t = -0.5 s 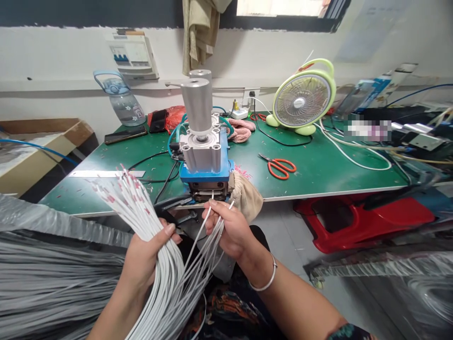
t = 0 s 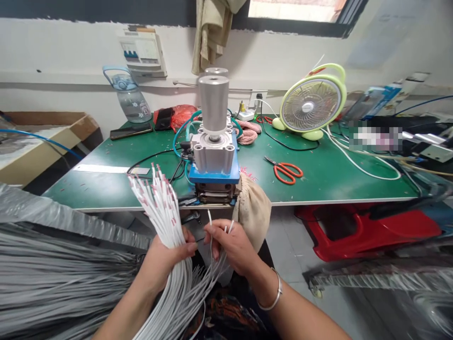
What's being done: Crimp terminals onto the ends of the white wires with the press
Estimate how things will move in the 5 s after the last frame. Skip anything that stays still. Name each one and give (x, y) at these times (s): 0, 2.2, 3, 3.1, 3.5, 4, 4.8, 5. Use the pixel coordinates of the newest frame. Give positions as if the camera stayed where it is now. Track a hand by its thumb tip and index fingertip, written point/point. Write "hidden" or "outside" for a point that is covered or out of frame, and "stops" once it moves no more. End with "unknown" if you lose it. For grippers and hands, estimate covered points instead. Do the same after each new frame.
bundle of white wires: (177, 255) (170, 256) (175, 261) (176, 263) stops
red-handled scissors: (284, 171) (265, 233) (213, 258) (213, 261) (212, 260) (212, 262) stops
left hand: (196, 243)/(188, 241) (188, 236)/(184, 235) (191, 246)/(190, 243) (192, 249)/(191, 245) (194, 251)/(192, 247) (194, 252)/(193, 250) (195, 253)/(191, 253) (196, 256)/(192, 256)
right hand: (209, 227)/(204, 240) (251, 228)/(265, 241) (202, 267)/(214, 259) (200, 267)/(213, 258) (201, 264)/(214, 255) (202, 263)/(218, 262) (201, 267)/(218, 266) (202, 269)/(217, 263)

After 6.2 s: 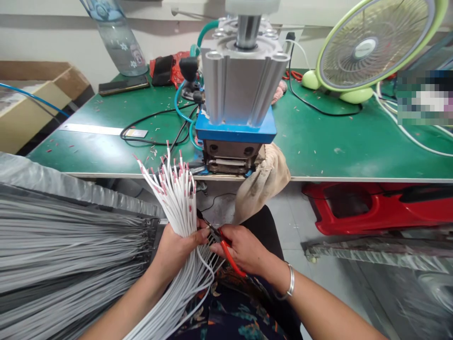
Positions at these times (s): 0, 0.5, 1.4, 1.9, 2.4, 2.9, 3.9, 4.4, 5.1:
red-handled scissors: (224, 245) (224, 247) (243, 237) (236, 234) (227, 240) (227, 243) (227, 249) stops
right hand: (210, 249)/(225, 248) (210, 246)/(226, 251) (227, 237)/(232, 239) (224, 235)/(243, 239) (216, 239)/(230, 239) (215, 240)/(229, 236) (213, 250)/(227, 253) (212, 254)/(228, 258) (216, 256)/(228, 251)

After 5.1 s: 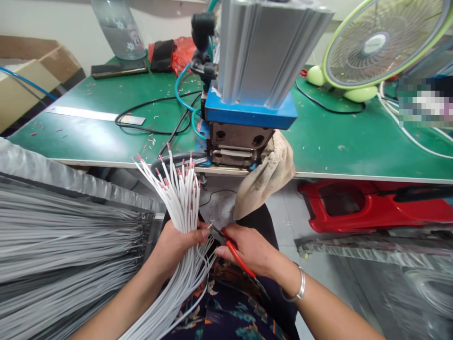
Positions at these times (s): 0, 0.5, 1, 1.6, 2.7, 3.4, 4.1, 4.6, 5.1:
red-handled scissors: (230, 246) (228, 246) (228, 247) (228, 249) (228, 250) (230, 252) (244, 242) (339, 158) (375, 142)
right hand: (216, 251)/(228, 246) (215, 248)/(228, 241) (215, 246)/(227, 242) (215, 249)/(231, 250) (215, 251)/(228, 251) (214, 253)/(229, 253) (232, 238)/(232, 245) (319, 162)/(332, 171) (249, 205)/(237, 204)

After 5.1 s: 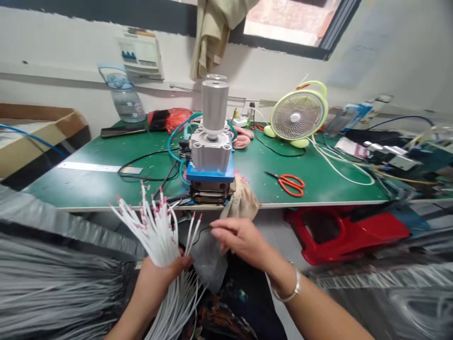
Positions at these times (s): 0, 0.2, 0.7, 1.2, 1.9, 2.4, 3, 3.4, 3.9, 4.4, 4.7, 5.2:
bundle of white wires: (170, 269) (166, 276) (148, 261) (163, 259) (153, 254) (166, 259) (151, 238) (164, 252) (157, 251) (161, 252) (167, 257) (157, 259)
left hand: (189, 257)/(179, 256) (188, 259)/(180, 257) (149, 225)/(138, 224) (187, 244)/(179, 242) (156, 223)/(152, 219) (186, 238)/(179, 236) (151, 193)/(139, 193) (177, 224)/(170, 219) (166, 215)/(156, 211) (173, 223)/(164, 221) (188, 235)/(181, 232) (169, 230)/(157, 226)
right hand: (216, 233)/(209, 233) (192, 234)/(185, 249) (212, 197)/(202, 204) (201, 220)/(193, 222) (212, 204)/(208, 211) (196, 226)/(189, 238) (210, 197)/(208, 200) (209, 217)/(206, 228) (209, 204)/(202, 211) (209, 215)/(203, 229) (203, 222)/(196, 222) (210, 201)/(207, 208)

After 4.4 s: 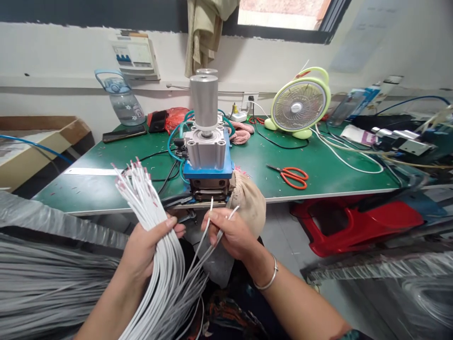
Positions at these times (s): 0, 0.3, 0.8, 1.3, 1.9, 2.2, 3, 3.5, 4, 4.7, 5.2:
bundle of white wires: (167, 247) (173, 252) (164, 254) (162, 251) (173, 253) (146, 244) (171, 248) (167, 243) (165, 241) (159, 242) (168, 248)
left hand: (177, 220)/(169, 218) (193, 231)/(186, 228) (174, 227)/(162, 223) (174, 226)/(165, 220) (192, 234)/(187, 229) (147, 202)/(133, 200) (185, 223)/(177, 221) (178, 216)/(170, 215) (175, 216)/(168, 209) (170, 213)/(161, 208) (181, 226)/(173, 221)
right hand: (211, 211)/(206, 225) (206, 218)/(199, 218) (212, 198)/(210, 204) (213, 198)/(210, 203) (196, 222)/(192, 237) (211, 198)/(207, 203) (210, 217)/(207, 227) (210, 201)/(207, 206) (214, 201)/(209, 210) (212, 195)/(208, 204) (214, 211)/(210, 224)

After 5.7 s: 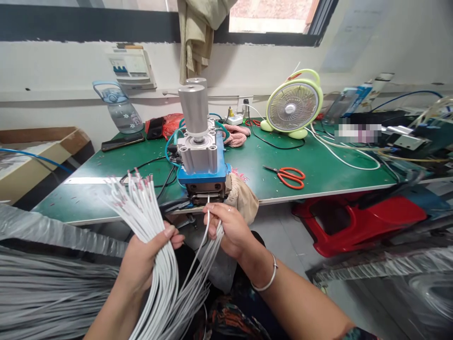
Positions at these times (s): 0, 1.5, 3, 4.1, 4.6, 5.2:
left hand: (175, 229)/(170, 227) (173, 236)/(167, 234) (183, 239)/(175, 240) (178, 237)/(169, 236) (189, 245)/(182, 242) (179, 239)/(174, 232)
right hand: (208, 204)/(204, 211) (208, 205)/(205, 215) (205, 219)/(205, 228) (211, 213)/(206, 227) (202, 210)/(200, 222) (206, 216)/(205, 228)

